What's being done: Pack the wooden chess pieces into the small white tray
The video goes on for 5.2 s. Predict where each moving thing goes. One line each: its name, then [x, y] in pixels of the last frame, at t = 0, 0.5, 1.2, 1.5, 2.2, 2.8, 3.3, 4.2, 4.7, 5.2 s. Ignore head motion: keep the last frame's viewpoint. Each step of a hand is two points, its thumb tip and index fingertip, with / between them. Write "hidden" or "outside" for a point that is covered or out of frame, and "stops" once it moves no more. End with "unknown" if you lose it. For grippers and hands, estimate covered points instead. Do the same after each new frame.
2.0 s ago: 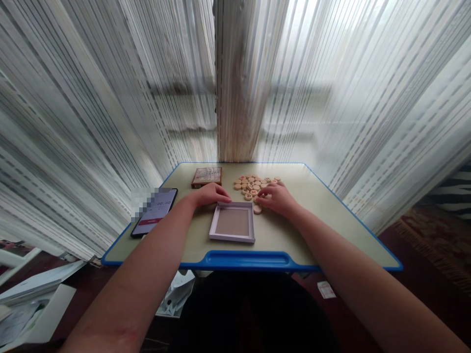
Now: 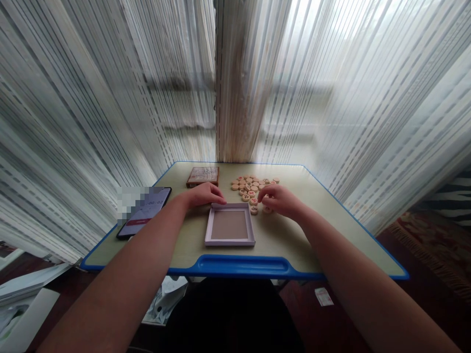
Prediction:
round wooden chess piece with red character: hidden hidden hidden hidden hidden hidden [241, 180] [235, 193] [220, 219] [221, 224]
left hand: [226, 204]/[225, 204] [230, 206]/[229, 207] [230, 205]/[227, 205] [228, 206]/[228, 205] [225, 203]/[227, 203] [225, 196]/[224, 197] [218, 193]/[223, 194] [221, 200]/[223, 200] stops
right hand: [265, 200]/[259, 203] [266, 199]/[267, 199] [270, 197]/[264, 199] [273, 189]/[266, 191] [240, 173]/[240, 174] [239, 179]/[238, 176] [239, 179]/[238, 176] [233, 196]/[232, 193] [221, 221]/[222, 219] [237, 188]/[232, 188]

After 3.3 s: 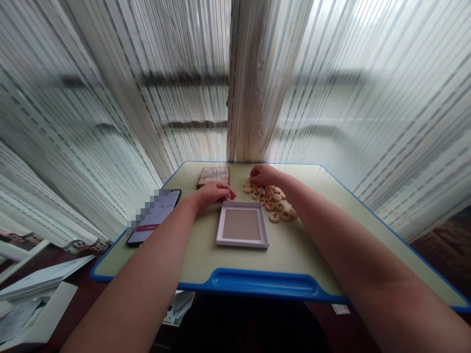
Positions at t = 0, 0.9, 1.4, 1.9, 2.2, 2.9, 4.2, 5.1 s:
round wooden chess piece with red character: [252, 180] [248, 196] [233, 225] [235, 230] stops
left hand: [231, 196]/[236, 197] [234, 205]/[236, 204] [232, 207]/[236, 205] [234, 206]/[237, 205] [237, 211]/[239, 210] stops
right hand: [251, 180]/[250, 177] [248, 201]/[246, 197] [235, 229]/[237, 227] [253, 193]/[246, 192] [301, 186]/[292, 184] [290, 198]/[288, 193] [310, 215]/[293, 205] [304, 211]/[295, 212]

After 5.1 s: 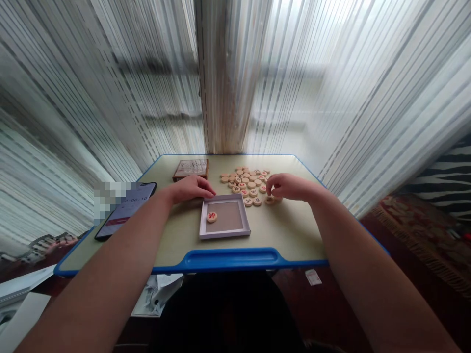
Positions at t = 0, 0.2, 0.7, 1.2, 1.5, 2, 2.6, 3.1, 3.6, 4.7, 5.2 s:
right hand: [274, 194]/[266, 196] [263, 181]/[258, 181] [259, 185]/[255, 178] [262, 183]/[253, 181] [251, 185]/[250, 187] [252, 184]/[246, 178] [256, 180]/[253, 182] [257, 180]/[253, 178] [277, 174]/[270, 167] [271, 175]/[270, 170] [282, 176]/[272, 173]

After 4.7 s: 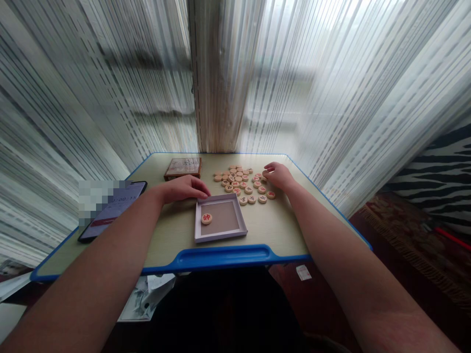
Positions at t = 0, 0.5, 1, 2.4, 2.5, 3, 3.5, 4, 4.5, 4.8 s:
small white square tray: [219, 218] [219, 218] [219, 218] [223, 224] [223, 224] [223, 224] [223, 225] [223, 224] [224, 228] [226, 228]
round wooden chess piece with red character: [206, 219] [206, 219] [206, 219] [206, 219] [206, 219] [206, 219] [206, 219] [205, 221] [208, 209] [207, 208]
round wooden chess piece with red character: [266, 174] [268, 175] [265, 175] [208, 207] [206, 207] [200, 207] [198, 207] stops
right hand: [264, 174]/[263, 169] [274, 176]/[265, 173] [265, 175]/[262, 172] [214, 209]/[217, 205] [216, 210]/[216, 208] [214, 210]/[208, 204] [215, 211]/[204, 207] [213, 229]/[207, 222] [210, 213]/[210, 208] [208, 210]/[211, 205]

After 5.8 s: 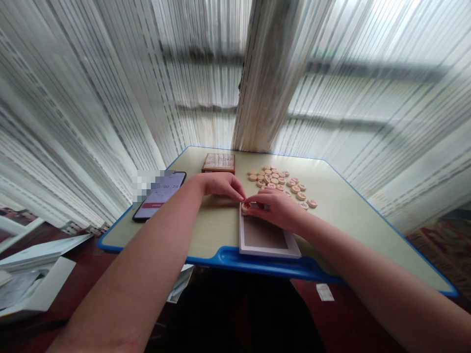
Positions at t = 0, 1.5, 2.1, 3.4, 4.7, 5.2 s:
left hand: [243, 202]/[245, 200] [242, 203]/[245, 201] [247, 203]/[246, 201] [248, 198]/[245, 198] [253, 188]/[243, 198] [253, 182]/[238, 195]
right hand: [246, 211]/[243, 204] [249, 210]/[251, 206] [273, 181]/[270, 183] [280, 185]/[278, 186] [281, 181]/[281, 181] [280, 183]/[278, 182]

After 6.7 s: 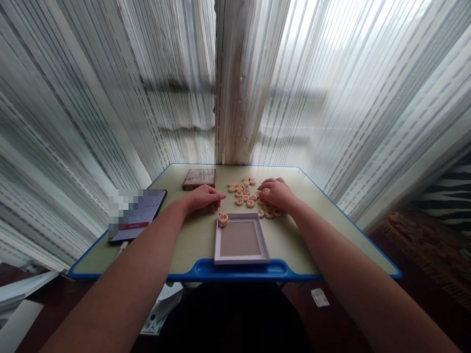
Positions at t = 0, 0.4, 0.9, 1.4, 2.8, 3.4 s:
round wooden chess piece with red character: [261, 193] [256, 193] [233, 228] [229, 239] [224, 230] [222, 230]
left hand: [228, 198]/[219, 207] [228, 201]/[222, 208] [211, 212]/[224, 212] [213, 211]/[221, 213] [214, 208]/[220, 212] [215, 214]/[220, 214]
right hand: [261, 191]/[258, 193] [253, 193]/[253, 191] [232, 233]/[234, 229] [233, 240]/[235, 236] [223, 233]/[222, 230] [273, 175]/[272, 182]

